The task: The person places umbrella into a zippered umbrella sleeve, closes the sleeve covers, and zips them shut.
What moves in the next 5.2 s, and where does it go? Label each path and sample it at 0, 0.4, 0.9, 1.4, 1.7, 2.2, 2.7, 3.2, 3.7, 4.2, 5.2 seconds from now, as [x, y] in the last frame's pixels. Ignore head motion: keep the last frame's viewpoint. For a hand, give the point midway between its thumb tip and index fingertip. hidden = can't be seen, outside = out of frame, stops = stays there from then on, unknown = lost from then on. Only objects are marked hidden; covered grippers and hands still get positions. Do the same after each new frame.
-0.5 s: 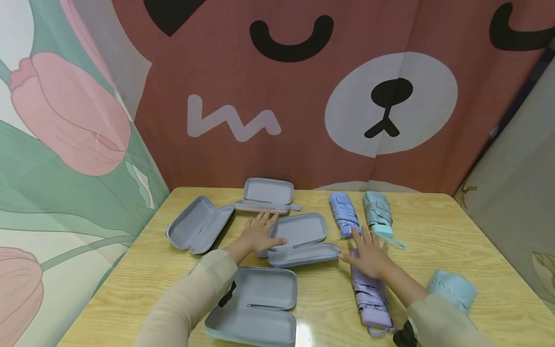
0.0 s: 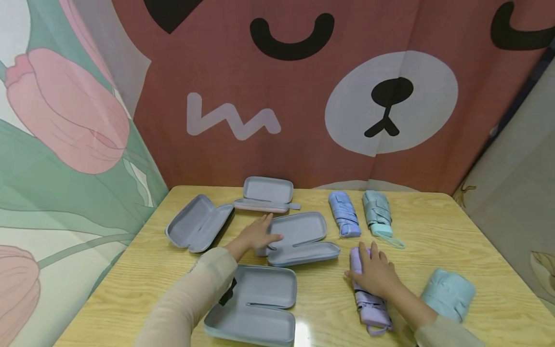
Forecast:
blue zippered umbrella case: [300, 240] [300, 240] [300, 239] [300, 239] [301, 239] [303, 239] [305, 239] [307, 239] [309, 239] stops
purple folded umbrella: [369, 288] [370, 288] [371, 286] [371, 280] [370, 272] [362, 258] [352, 253] [340, 250] [328, 248] [317, 248] [312, 251]
left hand: [279, 224] [276, 224] [273, 222] [272, 224] [273, 221] [277, 216] [280, 214] [282, 212] [284, 212] [286, 212] [288, 211]
right hand: [356, 258] [361, 268] [362, 269] [366, 265] [366, 260] [359, 250] [348, 249] [337, 248] [325, 248] [314, 248] [307, 251]

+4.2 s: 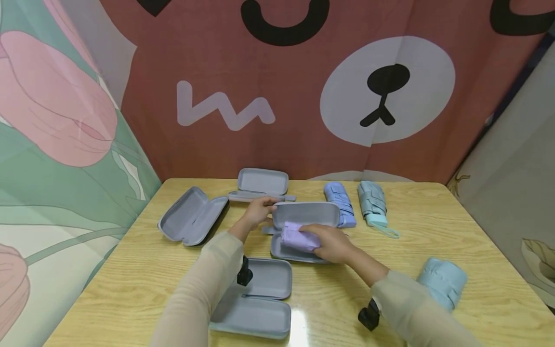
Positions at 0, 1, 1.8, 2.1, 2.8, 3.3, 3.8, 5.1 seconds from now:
left hand: [281, 204] [283, 203] [282, 202] [283, 201] [287, 202] [289, 205] [287, 205] [289, 219]
right hand: [309, 240] [302, 243] [302, 243] [303, 244] [306, 242] [324, 243] [336, 243] [348, 229]

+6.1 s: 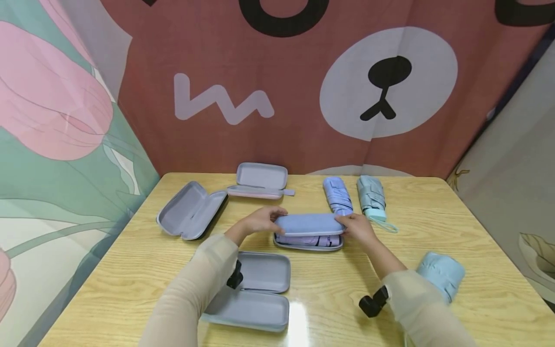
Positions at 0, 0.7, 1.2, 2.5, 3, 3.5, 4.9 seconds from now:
left hand: [288, 222] [288, 227] [293, 230] [293, 227] [296, 229] stops
right hand: [341, 220] [340, 231] [339, 232] [311, 219] [306, 220] [307, 222] [326, 227]

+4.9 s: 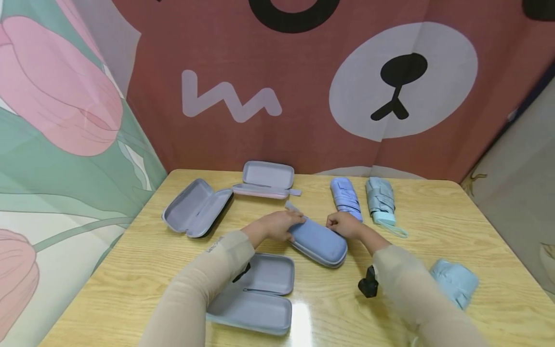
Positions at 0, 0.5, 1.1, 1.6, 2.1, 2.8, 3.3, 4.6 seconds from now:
blue zippered umbrella case: [317, 241] [316, 240] [311, 237] [306, 229] [302, 226] [302, 226] [301, 224] [303, 221]
right hand: [332, 229] [334, 230] [334, 228] [342, 231] [341, 239] [338, 243] [329, 238] [324, 230]

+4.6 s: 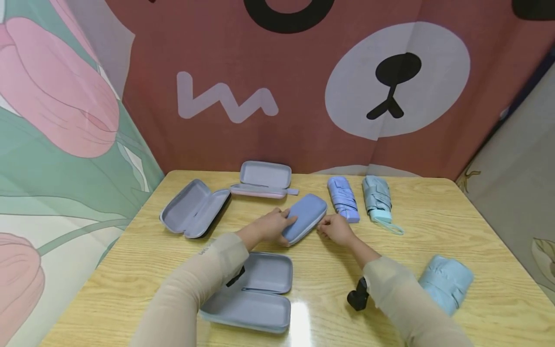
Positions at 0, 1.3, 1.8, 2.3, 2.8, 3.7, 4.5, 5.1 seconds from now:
blue zippered umbrella case: [301, 220] [303, 219] [305, 218] [306, 218] [310, 223] [319, 239] [325, 243] [325, 246]
left hand: [296, 231] [303, 235] [309, 233] [315, 232] [324, 236] [312, 231] [319, 240] [322, 243]
right hand: [321, 229] [324, 231] [327, 238] [329, 246] [340, 248] [355, 245] [363, 265] [366, 270]

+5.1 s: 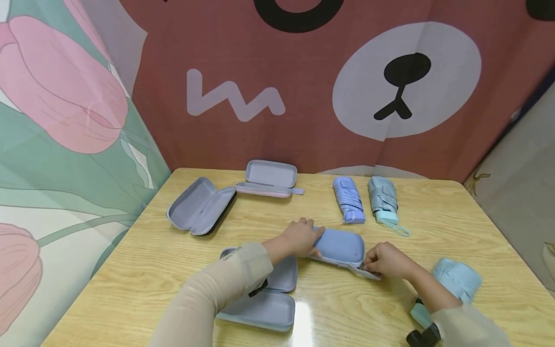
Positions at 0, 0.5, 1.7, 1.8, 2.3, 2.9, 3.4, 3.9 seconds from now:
gray-green zippered umbrella case: [253, 290] [253, 290] [253, 290] [253, 290] [253, 290] [253, 287] [253, 269] [253, 251]
left hand: [327, 243] [330, 251] [295, 248] [291, 249] [271, 252] [257, 251] [252, 239] [250, 223]
right hand: [371, 271] [378, 279] [367, 216] [366, 214] [358, 209] [355, 213] [358, 212] [359, 210]

